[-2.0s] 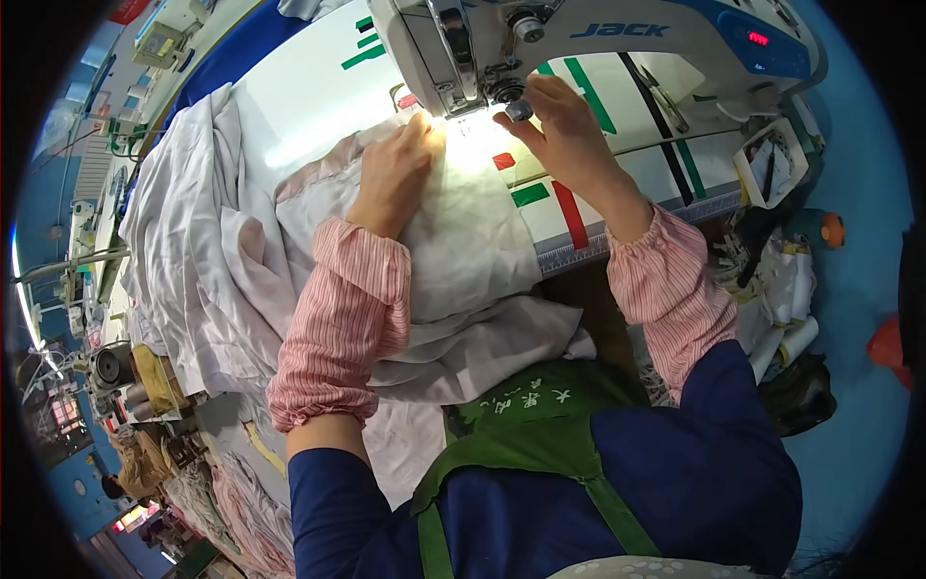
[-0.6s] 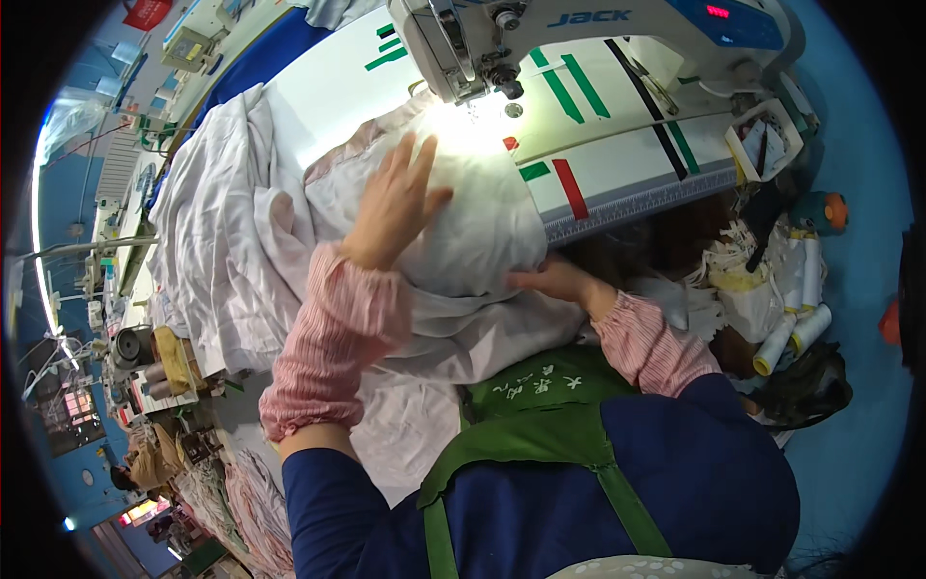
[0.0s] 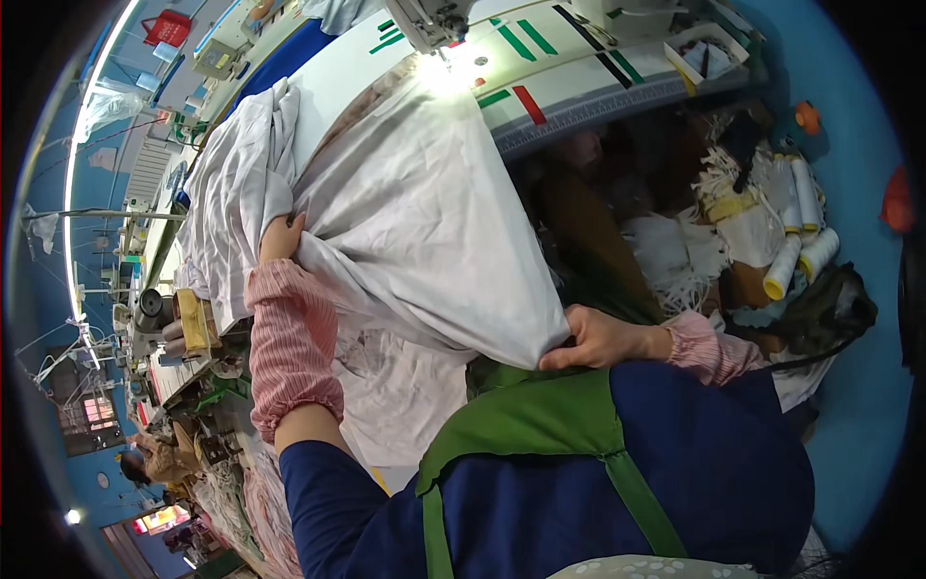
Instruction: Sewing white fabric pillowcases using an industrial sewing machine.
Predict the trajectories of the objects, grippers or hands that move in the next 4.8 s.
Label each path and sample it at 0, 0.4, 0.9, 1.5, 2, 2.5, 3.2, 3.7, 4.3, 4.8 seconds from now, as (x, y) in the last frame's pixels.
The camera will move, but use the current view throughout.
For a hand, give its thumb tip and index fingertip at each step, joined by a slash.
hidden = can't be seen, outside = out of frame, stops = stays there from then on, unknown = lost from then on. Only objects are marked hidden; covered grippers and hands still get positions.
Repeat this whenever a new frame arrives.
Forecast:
white fabric pillowcase: (383, 217) (411, 244) (418, 255) (405, 234) (422, 193) (410, 164) (405, 142) (397, 139) (394, 139) (370, 114)
left hand: (302, 215)/(290, 212) (512, 345)/(532, 334) (504, 383)/(526, 371) (509, 398)/(527, 381) (434, 207)/(424, 174) (388, 154)/(367, 130) (366, 103)/(350, 87) (355, 78)/(341, 63) (335, 57)/(327, 47) (391, 139)/(383, 116)
right hand: (540, 368)/(533, 363) (555, 382)/(571, 371) (539, 308)/(525, 299) (548, 320)/(553, 320) (575, 319)/(574, 313) (570, 266)/(564, 259) (529, 191)/(518, 179) (504, 128)/(490, 118) (478, 89)/(471, 82) (462, 300)/(449, 297)

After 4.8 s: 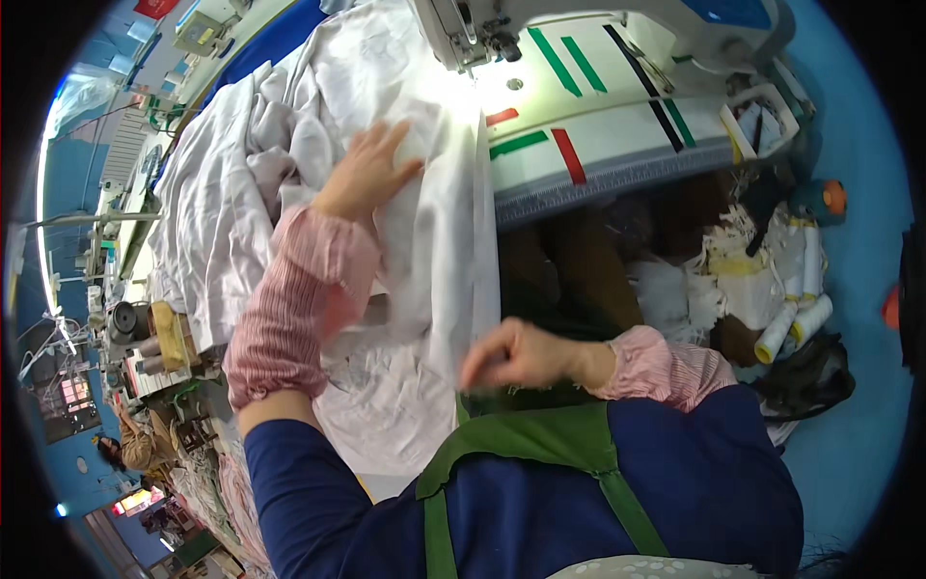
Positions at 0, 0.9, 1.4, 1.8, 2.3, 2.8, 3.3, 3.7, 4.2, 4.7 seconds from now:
white fabric pillowcase: (369, 123) (391, 323) (376, 353) (426, 292) (394, 212) (390, 196) (392, 178) (387, 172) (377, 163) (316, 202)
left hand: (392, 156)/(384, 126) (542, 424)/(544, 406) (530, 433)/(523, 436) (409, 269)/(388, 240) (350, 187)/(327, 163) (328, 144)/(314, 133) (314, 112)/(308, 110) (304, 85)/(292, 96) (293, 68)/(284, 77) (413, 222)/(404, 210)
right hand: (475, 381)/(461, 377) (563, 469)/(545, 457) (541, 404)/(521, 403) (587, 410)/(579, 405) (592, 353)/(584, 345) (580, 292)/(566, 281) (552, 214)/(537, 205) (524, 159)/(505, 149) (517, 121)/(501, 116) (583, 287)/(570, 270)

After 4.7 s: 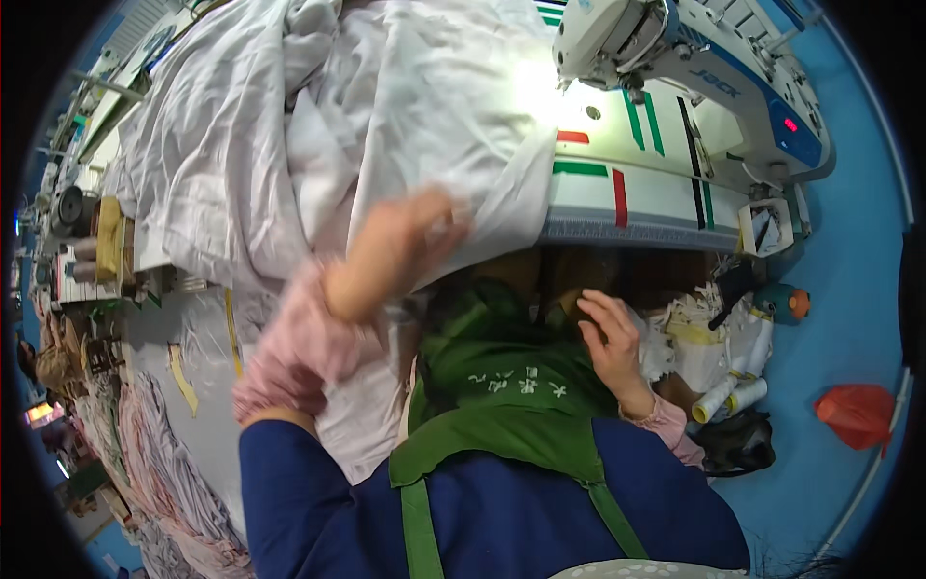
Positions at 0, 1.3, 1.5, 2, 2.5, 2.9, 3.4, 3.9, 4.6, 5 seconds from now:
white fabric pillowcase: (354, 138) (413, 215) (433, 147) (419, 171) (405, 151) (400, 127) (398, 89) (329, 101) (330, 86) (343, 70)
left hand: (452, 201)/(450, 186) (530, 378)/(542, 343) (472, 200)/(451, 148) (461, 140)/(429, 86) (444, 80)/(407, 43) (420, 48)/(393, 19) (415, 19)/outside (305, 203)/(306, 157) (231, 228)/(234, 196) (170, 206)/(163, 191)
right hand: (588, 317)/(585, 299) (576, 407)/(575, 405) (562, 386)/(563, 382) (562, 332)/(561, 322) (575, 264)/(571, 250) (574, 201)/(576, 192) (577, 144)/(582, 141) (583, 194)/(588, 162) (508, 292)/(501, 260) (495, 311)/(485, 280)

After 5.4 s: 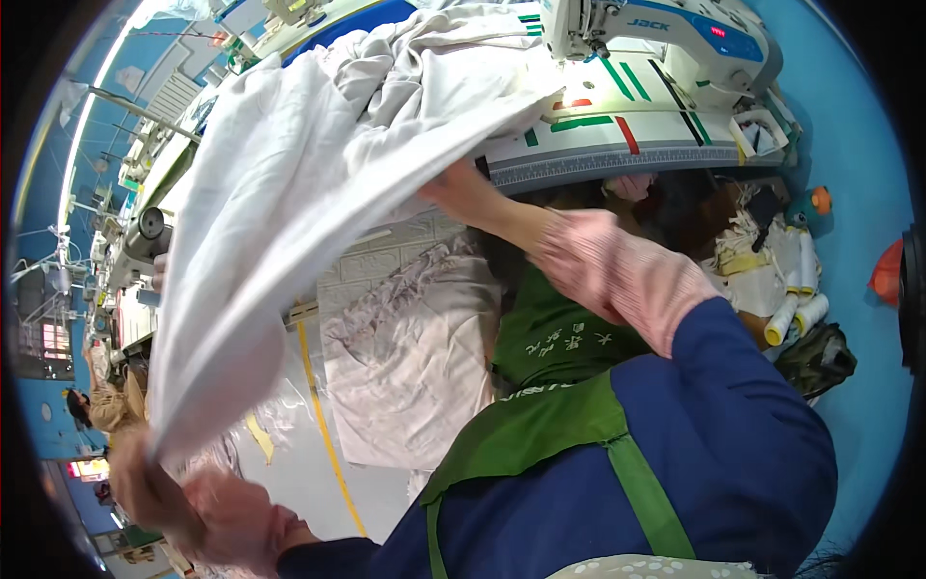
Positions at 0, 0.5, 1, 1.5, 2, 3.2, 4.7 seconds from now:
white fabric pillowcase: (297, 181) (389, 271) (445, 302) (436, 160) (449, 111) (493, 99) (489, 193)
left hand: (141, 438)/(129, 422) (386, 550)/(377, 546) (448, 578)/(471, 569) (527, 187)/(521, 161) (508, 148)/(478, 105) unknown
right hand: (419, 195)/(425, 168) (542, 298)/(526, 281) (593, 338)/(584, 334) (614, 335)/(613, 326) (611, 291)/(611, 282) (595, 158)/(595, 147) (599, 336)/(593, 337)

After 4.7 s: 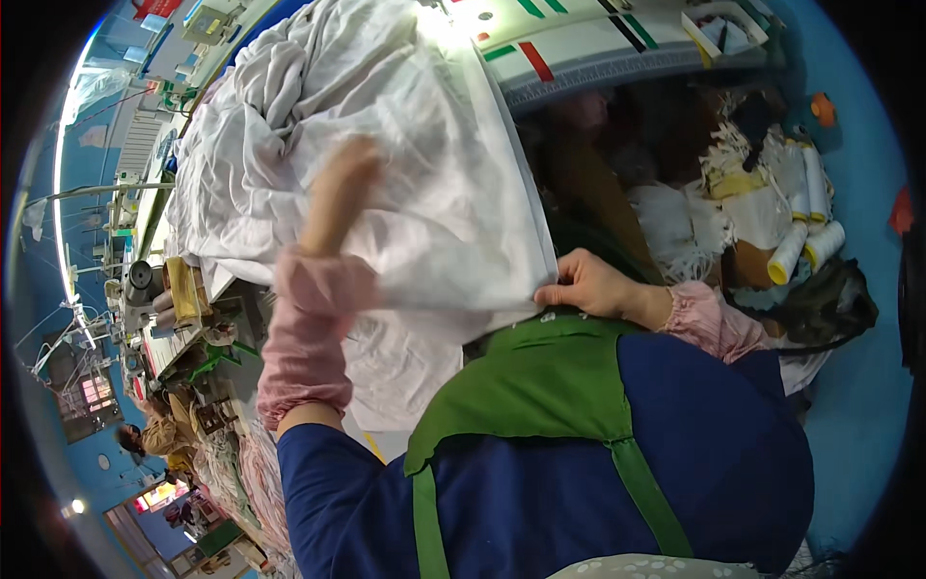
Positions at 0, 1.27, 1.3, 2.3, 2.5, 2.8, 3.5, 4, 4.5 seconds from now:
white fabric pillowcase: (383, 174) (387, 62) (380, 79) (367, 72) (365, 75) (368, 85) (378, 67) (378, 64) (390, 44)
left hand: (375, 171)/(377, 156) (382, 156)/(362, 134) (373, 155)/(347, 136) (339, 86)/(305, 86) (336, 75)/(303, 79) (331, 52)/(303, 53) (369, 51)/(359, 32) (500, 176)/(499, 145) (511, 166)/(520, 145)
right hand: (534, 301)/(532, 301) (558, 217)/(549, 210) (555, 212)/(547, 205) (500, 89)/(487, 81) (490, 71)/(480, 64) (479, 51)/(468, 46) (516, 166)/(516, 164) (518, 165)/(519, 173) (524, 164)/(520, 171)

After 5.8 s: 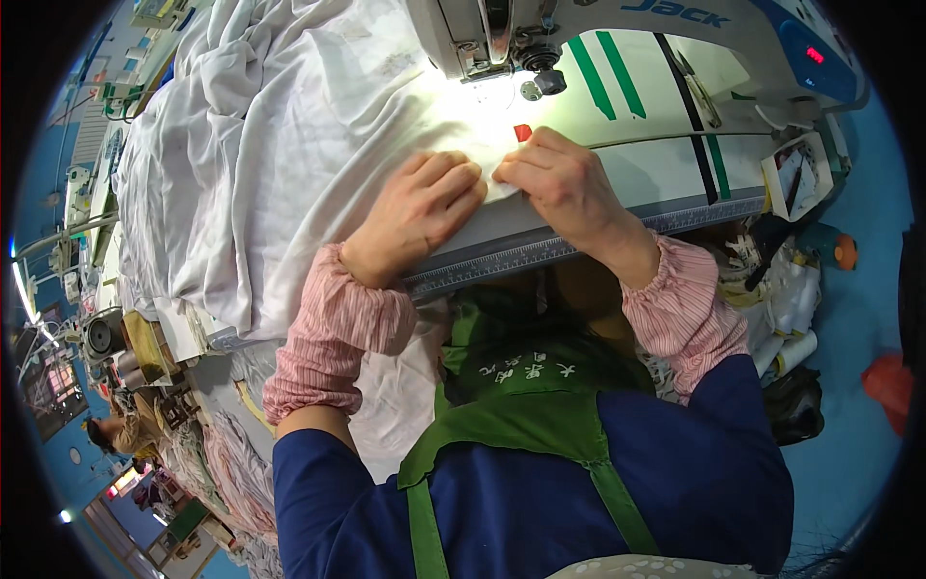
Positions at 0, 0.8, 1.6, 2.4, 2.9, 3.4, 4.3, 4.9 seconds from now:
white fabric pillowcase: (297, 152) (279, 154) (308, 172) (248, 164) (256, 143) (265, 134) (256, 137) (254, 141)
thin white fabric tie strip: hidden hidden hidden (505, 104) (518, 88) (545, 91) (528, 92) (504, 91)
left hand: (466, 207)/(481, 184) (415, 173)/(435, 142) (567, 274)/(598, 260) (449, 118)/(446, 110) (446, 106)/(438, 98) (451, 113)/(445, 107) (438, 111)/(435, 104) (436, 98)/(432, 94)
right hand: (524, 176)/(506, 174) (547, 217)/(537, 197) (620, 11)/(620, 9) (554, 92)/(558, 94) (582, 79)/(592, 75) (538, 130)/(555, 87) (535, 135)/(552, 94) (528, 79)/(539, 69)

